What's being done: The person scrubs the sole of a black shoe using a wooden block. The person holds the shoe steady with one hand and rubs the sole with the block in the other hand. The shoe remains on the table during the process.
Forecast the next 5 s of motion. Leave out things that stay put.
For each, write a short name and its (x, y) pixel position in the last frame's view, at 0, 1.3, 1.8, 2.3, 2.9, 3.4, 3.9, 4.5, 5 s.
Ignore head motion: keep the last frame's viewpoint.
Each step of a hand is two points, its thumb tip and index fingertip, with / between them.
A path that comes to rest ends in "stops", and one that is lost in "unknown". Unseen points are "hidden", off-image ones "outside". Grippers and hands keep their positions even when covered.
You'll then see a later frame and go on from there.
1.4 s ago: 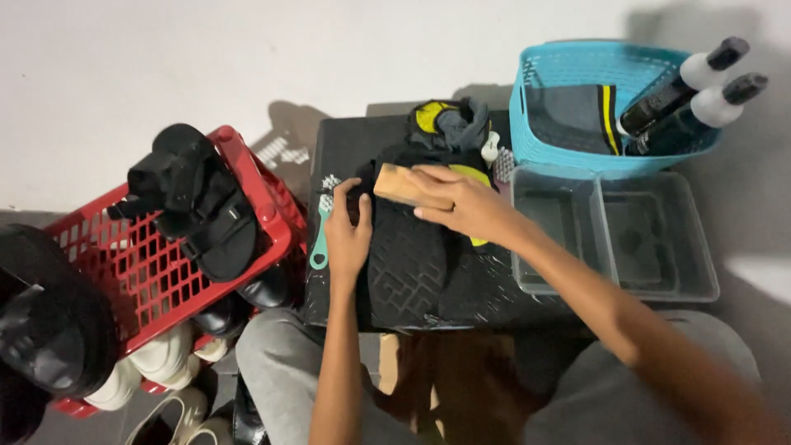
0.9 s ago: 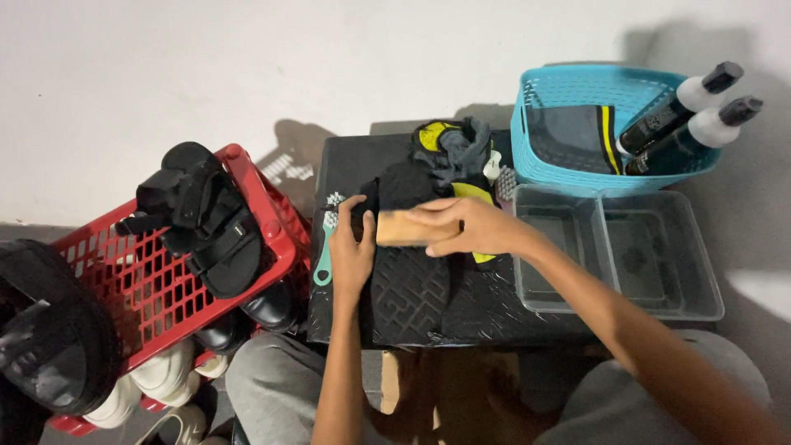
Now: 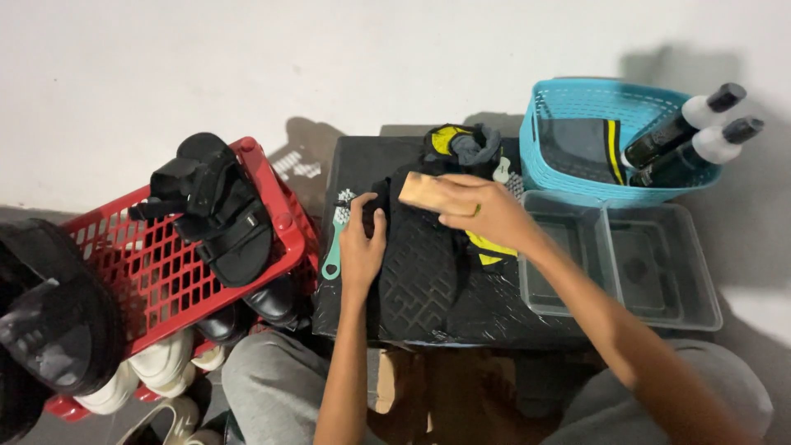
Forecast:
wooden block brush: (436, 195) (438, 204) (437, 205) (439, 211) (438, 200) (429, 204) (429, 212) (427, 225) (427, 210)
right hand: (441, 219)/(432, 181) (444, 229)/(433, 192) (441, 229)/(431, 192) (447, 235)/(431, 197) (442, 223)/(430, 185) (431, 228)/(422, 189) (433, 237)/(421, 198) (428, 250)/(414, 212) (424, 234)/(422, 197)

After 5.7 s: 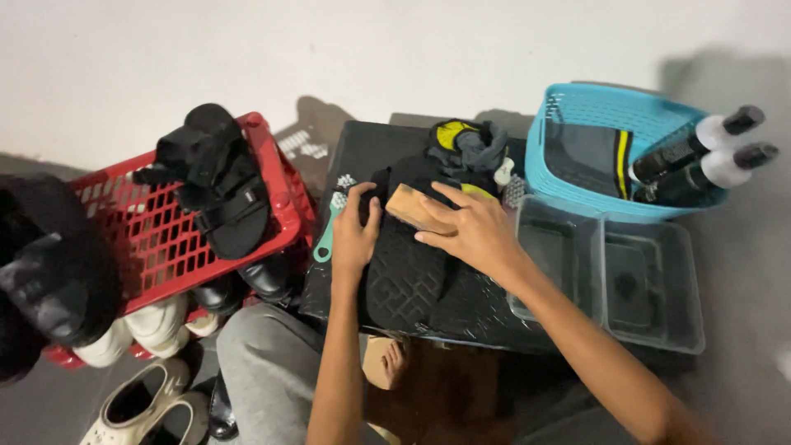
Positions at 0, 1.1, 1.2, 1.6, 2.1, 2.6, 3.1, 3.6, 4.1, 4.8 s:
wooden block brush: (421, 211) (433, 198) (426, 215) (423, 216) (421, 213) (426, 200) (419, 215) (427, 204) (423, 198) (419, 208)
right hand: (419, 237)/(419, 198) (417, 214)/(422, 185) (410, 237)/(416, 196) (406, 236)/(413, 205) (404, 230)/(417, 212) (407, 205)/(429, 200) (399, 234)/(413, 208) (408, 223)/(425, 199) (405, 212)/(411, 188) (407, 219)/(405, 193)

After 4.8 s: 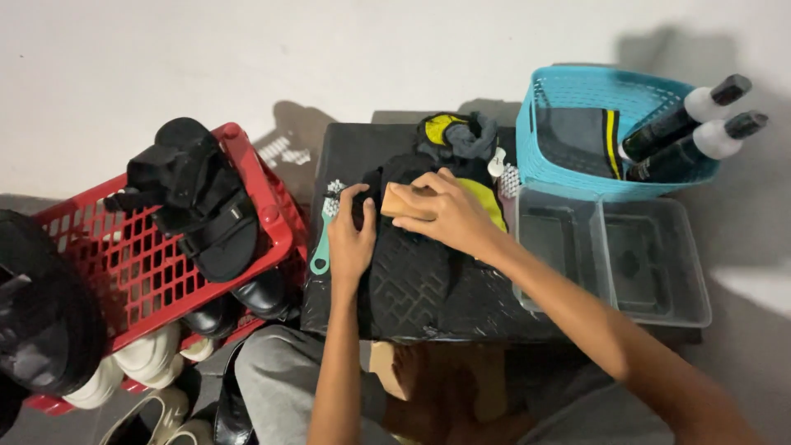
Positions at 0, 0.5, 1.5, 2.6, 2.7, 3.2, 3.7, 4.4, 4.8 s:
wooden block brush: (410, 204) (412, 203) (411, 201) (413, 218) (416, 217) (422, 192) (418, 193) (409, 202) (406, 178)
right hand: (398, 217)/(395, 191) (401, 221)/(396, 192) (399, 219)/(395, 189) (398, 240)/(399, 217) (403, 241)/(404, 217) (407, 213)/(413, 189) (404, 212)/(408, 190) (388, 221)/(389, 181) (388, 196)/(385, 160)

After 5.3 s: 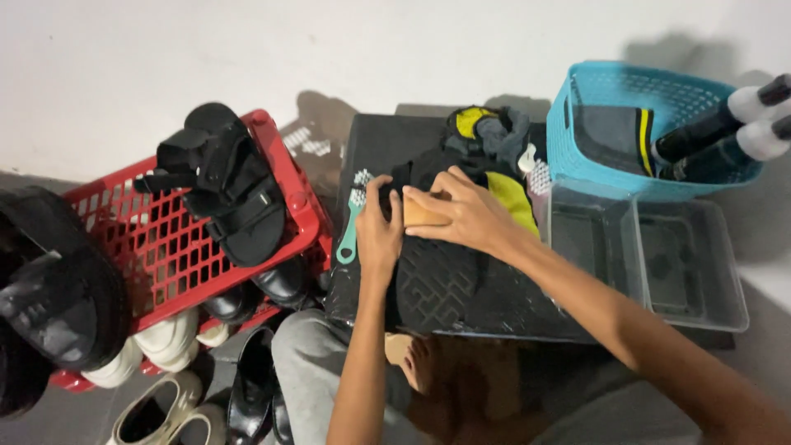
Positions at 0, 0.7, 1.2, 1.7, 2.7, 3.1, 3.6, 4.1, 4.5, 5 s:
wooden block brush: (429, 211) (434, 222) (444, 201) (449, 198) (432, 222) (434, 193) (436, 211) (438, 194) (439, 206) (436, 212)
right hand: (410, 232)/(408, 195) (410, 243)/(431, 216) (415, 227)/(447, 203) (423, 214)/(441, 188) (407, 242)/(432, 213) (414, 208)/(420, 178) (417, 229)/(422, 198) (417, 211)/(424, 178) (417, 227)/(425, 197) (413, 233)/(437, 211)

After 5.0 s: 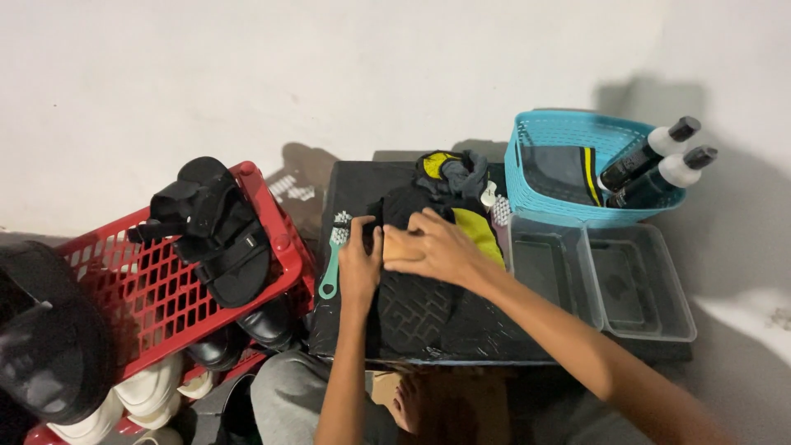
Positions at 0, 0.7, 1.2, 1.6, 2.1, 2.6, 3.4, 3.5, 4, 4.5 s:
wooden block brush: (407, 247) (407, 228) (422, 245) (420, 232) (424, 227) (431, 213) (425, 232) (426, 231) (422, 225) (427, 231)
right hand: (386, 268)/(408, 247) (386, 243)/(406, 226) (433, 265)/(414, 236) (426, 261)/(429, 230) (432, 262)/(456, 241) (432, 244)/(440, 224) (437, 258)/(423, 237) (434, 250)/(428, 233) (438, 257)/(435, 239) (436, 257)/(435, 241)

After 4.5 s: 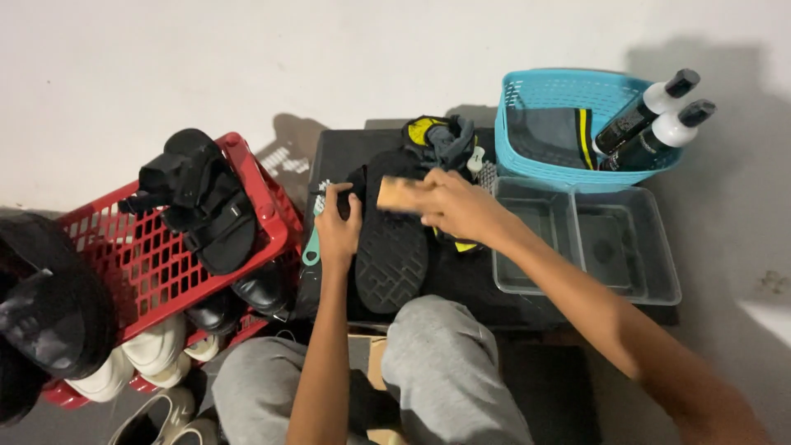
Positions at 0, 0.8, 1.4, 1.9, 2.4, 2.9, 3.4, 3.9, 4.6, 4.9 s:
wooden block brush: (409, 197) (399, 190) (395, 194) (402, 173) (405, 187) (400, 203) (400, 195) (402, 183) (400, 195) (398, 203)
right hand: (417, 222)/(417, 207) (405, 218)/(401, 192) (409, 207)/(404, 184) (420, 202)/(409, 166) (417, 210)/(413, 185) (414, 224)/(404, 198) (411, 220)/(404, 205) (418, 204)/(407, 186) (412, 223)/(406, 206) (409, 219)/(399, 202)

